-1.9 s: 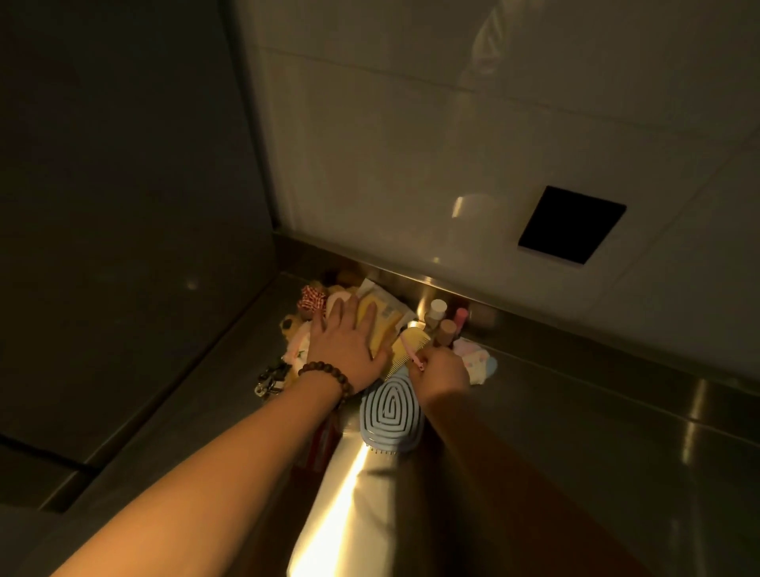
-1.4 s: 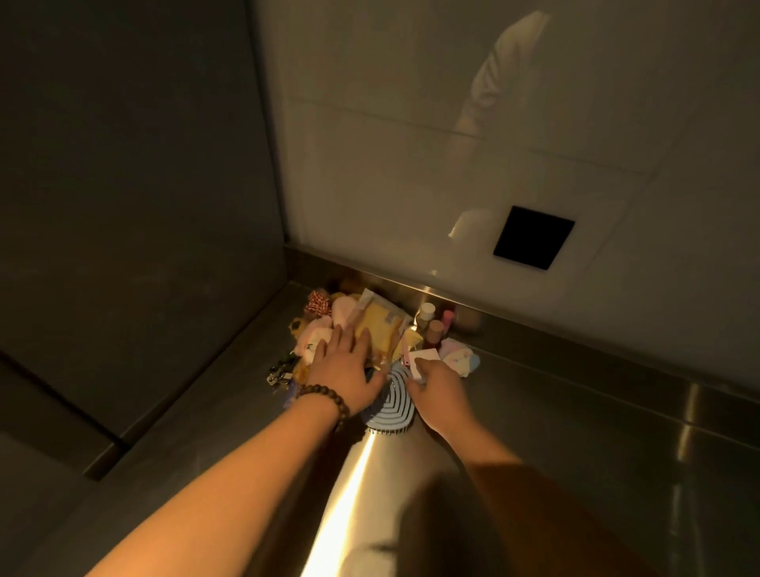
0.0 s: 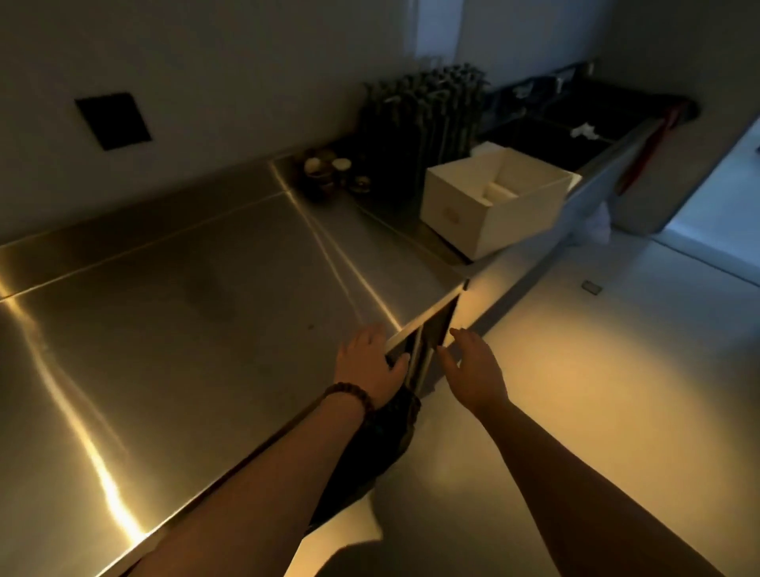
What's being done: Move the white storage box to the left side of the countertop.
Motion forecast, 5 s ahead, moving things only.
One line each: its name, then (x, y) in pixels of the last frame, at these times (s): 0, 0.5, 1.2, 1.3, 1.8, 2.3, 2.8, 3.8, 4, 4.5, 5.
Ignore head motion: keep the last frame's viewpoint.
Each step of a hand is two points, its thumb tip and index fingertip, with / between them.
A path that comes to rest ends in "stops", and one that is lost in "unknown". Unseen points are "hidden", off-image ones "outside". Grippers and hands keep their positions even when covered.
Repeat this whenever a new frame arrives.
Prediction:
white storage box: (495, 200) (495, 200) (484, 216) (484, 217) (475, 220) (441, 210) (331, 292) (98, 314) (96, 293) (82, 283) (50, 301)
left hand: (406, 350)/(384, 322) (478, 283)/(453, 256) (474, 172)/(439, 163) (473, 174)/(437, 166) (467, 181)/(433, 172) (437, 186)/(401, 175) (319, 298)/(250, 296) outside outside outside outside
right hand: (441, 347)/(449, 331) (525, 289)/(532, 277) (533, 161)/(540, 144) (528, 165)/(534, 144) (520, 168)/(516, 150) (477, 159)/(467, 133) (351, 230)/(320, 194) (125, 261)/(126, 221) (123, 248)/(130, 211) (110, 240)/(121, 210) (83, 277)/(101, 232)

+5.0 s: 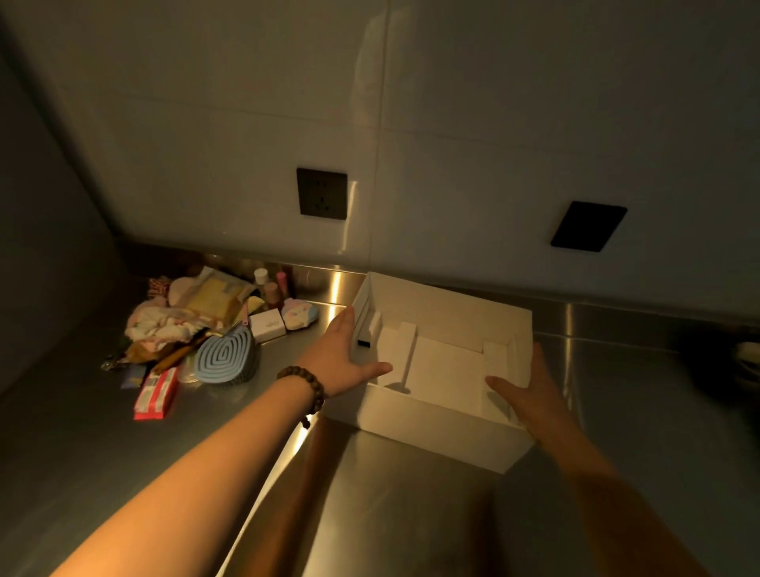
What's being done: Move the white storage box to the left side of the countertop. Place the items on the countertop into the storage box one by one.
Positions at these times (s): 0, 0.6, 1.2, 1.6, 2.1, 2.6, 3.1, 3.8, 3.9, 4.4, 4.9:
white storage box: (437, 369) (388, 390) stops
blue spiral hairbrush: (224, 355) (224, 355) (224, 355) (224, 355) (224, 355) (224, 355) (209, 354) (302, 351) (355, 338) (414, 365) (421, 368)
pink and white cloth: (160, 322) (160, 322) (160, 322) (160, 322) (160, 322) (167, 320) (139, 308) (214, 277) (233, 281) (294, 294) (321, 314)
left hand: (392, 363)/(354, 301) (334, 365)/(324, 298) (334, 376)/(314, 308) (283, 364)/(281, 312) (156, 371)/(129, 329) (174, 337)/(159, 310) (125, 317)/(128, 303) (198, 283)/(200, 269) (218, 289)/(219, 273) (284, 300)/(287, 286) (311, 319)/(316, 301)
right hand: (484, 379)/(519, 337) (425, 423)/(478, 386) (437, 417)/(485, 382) (400, 381)/(442, 347) (164, 367)/(202, 321) (194, 359)/(232, 324) (171, 364)/(211, 350) (271, 386)/(277, 347) (339, 379)/(340, 340) (413, 404)/(410, 358) (411, 409)/(414, 349)

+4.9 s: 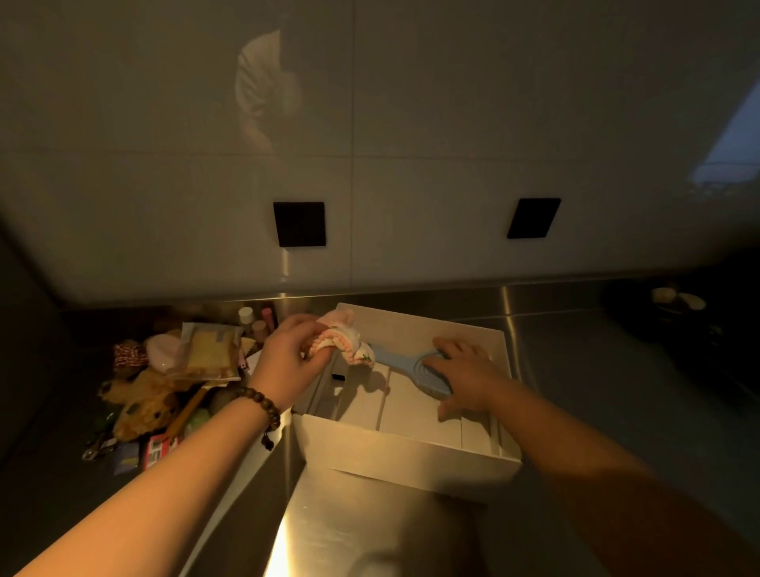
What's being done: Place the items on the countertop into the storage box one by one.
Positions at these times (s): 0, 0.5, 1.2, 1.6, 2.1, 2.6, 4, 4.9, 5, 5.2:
blue spiral hairbrush: (425, 370) (446, 370) stops
pink and white cloth: (341, 338) (367, 340) (354, 364) (373, 381) stops
clear packet with yellow contents: (210, 351) (210, 351) (210, 351) (210, 351) (205, 349) (199, 350) (403, 346) (408, 423) stops
brown teddy bear: (145, 401) (145, 401) (145, 401) (145, 401) (177, 392) (177, 388) (303, 325) (373, 329) (388, 329) (395, 333)
left hand: (333, 345)/(332, 327) (354, 365)/(340, 314) (346, 375)/(322, 332) (228, 361)/(212, 340) (180, 410)/(136, 363) (159, 404)/(144, 378) (287, 360)/(270, 323) (355, 329)/(355, 309) (355, 320)/(365, 313) (353, 303)/(363, 298)
right hand: (433, 408)/(421, 353) (377, 343)/(368, 316) (341, 380)/(351, 328) (230, 353)/(231, 316) (181, 387)/(198, 338) (199, 363)/(194, 339) (425, 361)/(403, 343) (412, 364)/(428, 282) (403, 361)/(413, 297) (408, 360)/(413, 316)

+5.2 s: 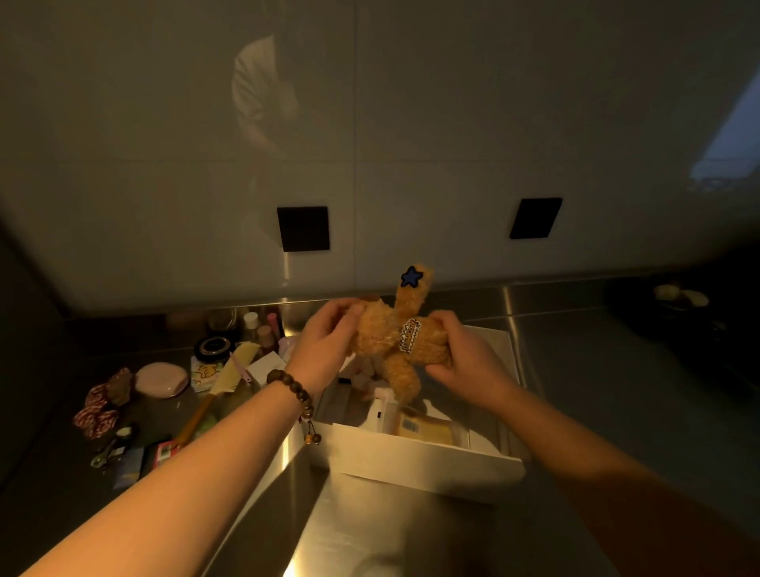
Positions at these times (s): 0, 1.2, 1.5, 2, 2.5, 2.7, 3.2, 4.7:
brown teddy bear: (400, 335) (394, 368) (392, 374) (408, 377) stops
red and white packet: (164, 453) (164, 453) (164, 453) (164, 453) (164, 453) (164, 453) (164, 453) (152, 505)
cream comb with wooden handle: (218, 388) (218, 388) (218, 388) (218, 388) (218, 388) (218, 388) (218, 388) (229, 433)
left hand: (359, 307)/(369, 302) (390, 377)/(384, 317) (392, 399)/(384, 336) (308, 348)/(294, 300) (124, 450)/(87, 412) (137, 467)/(111, 425) (145, 508)/(127, 463) (157, 538)/(150, 493)
right hand: (414, 363)/(419, 318) (390, 377)/(389, 330) (390, 380)/(387, 341) (324, 346)/(322, 309) (169, 449)/(186, 406) (172, 445)/(176, 414) (195, 473)/(201, 432) (242, 492)/(232, 477)

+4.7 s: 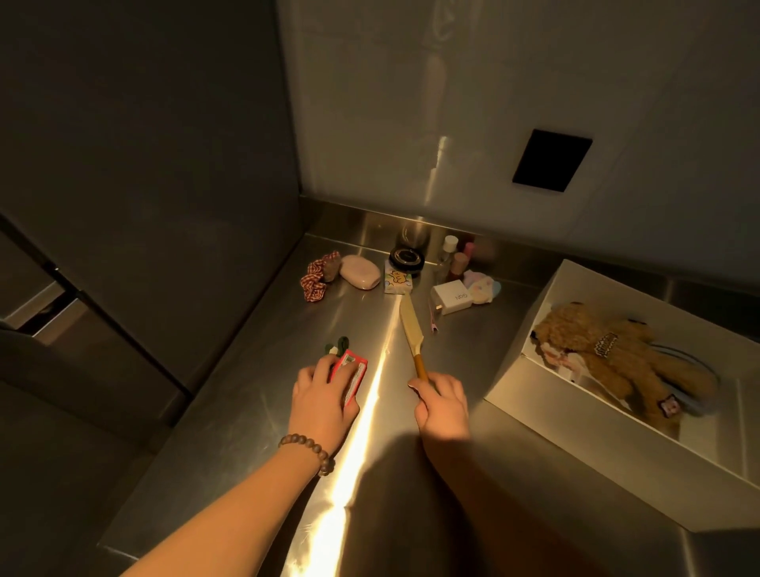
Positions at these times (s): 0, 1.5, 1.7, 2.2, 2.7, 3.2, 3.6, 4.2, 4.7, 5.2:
red and white packet: (351, 372) (546, 373) stops
cream comb with wooden handle: (414, 340) (691, 325) (695, 326) (640, 326) (600, 312) stops
small green case: hidden hidden hidden outside (639, 313) hidden hidden hidden (567, 295) (567, 295)
left hand: (354, 399)/(353, 362) (600, 325)/(626, 273) (615, 317)/(650, 269) (612, 325)/(621, 297) (593, 332)/(583, 262) (588, 342)/(575, 268) (587, 337)/(577, 266) (507, 297)/(504, 286) (320, 277)/(314, 250) (328, 282)/(325, 271)
right hand: (422, 395)/(411, 378) (722, 372)/(707, 355) (738, 369)/(725, 355) outside (627, 319)/(625, 282) (597, 345)/(609, 299) (564, 321)/(568, 287) (533, 296)/(528, 270) (364, 290)/(365, 266) (348, 282)/(350, 254)

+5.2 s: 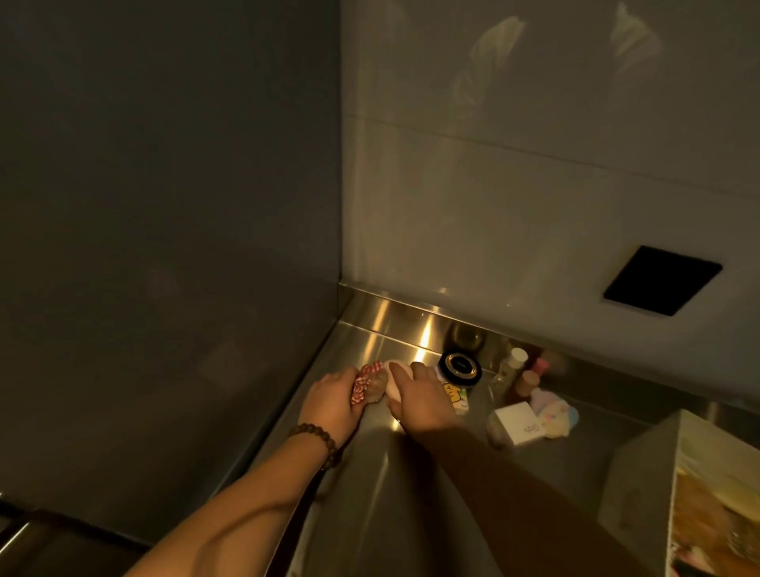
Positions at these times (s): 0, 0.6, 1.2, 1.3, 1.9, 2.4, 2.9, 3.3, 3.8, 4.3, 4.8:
red checkered scrunchie: (368, 383) (508, 386) outside outside outside outside outside outside hidden hidden hidden
pink oval case: (398, 379) (585, 401) outside outside outside outside outside outside outside outside hidden
cartoon tissue pack: (455, 396) (455, 396) (455, 396) (455, 396) (455, 396) (455, 396) (455, 396) (454, 396) (449, 433) (550, 406) outside
small white box: (517, 425) (517, 425) (517, 425) (517, 425) (517, 425) (517, 425) (517, 425) (517, 425) (504, 450) (633, 439) outside
left hand: (366, 395)/(363, 379) (508, 407)/(515, 396) outside outside outside/(723, 488) (588, 487)/(573, 440) (453, 428)/(418, 367) (473, 413)/(452, 349) (473, 455)/(447, 411) (589, 440)/(538, 369) outside
right hand: (389, 394)/(393, 356) (572, 427)/(591, 368) outside outside outside (707, 544)/(693, 470) (485, 426)/(517, 378) (475, 431)/(501, 395) (487, 453)/(495, 429) (630, 446)/(636, 399) outside

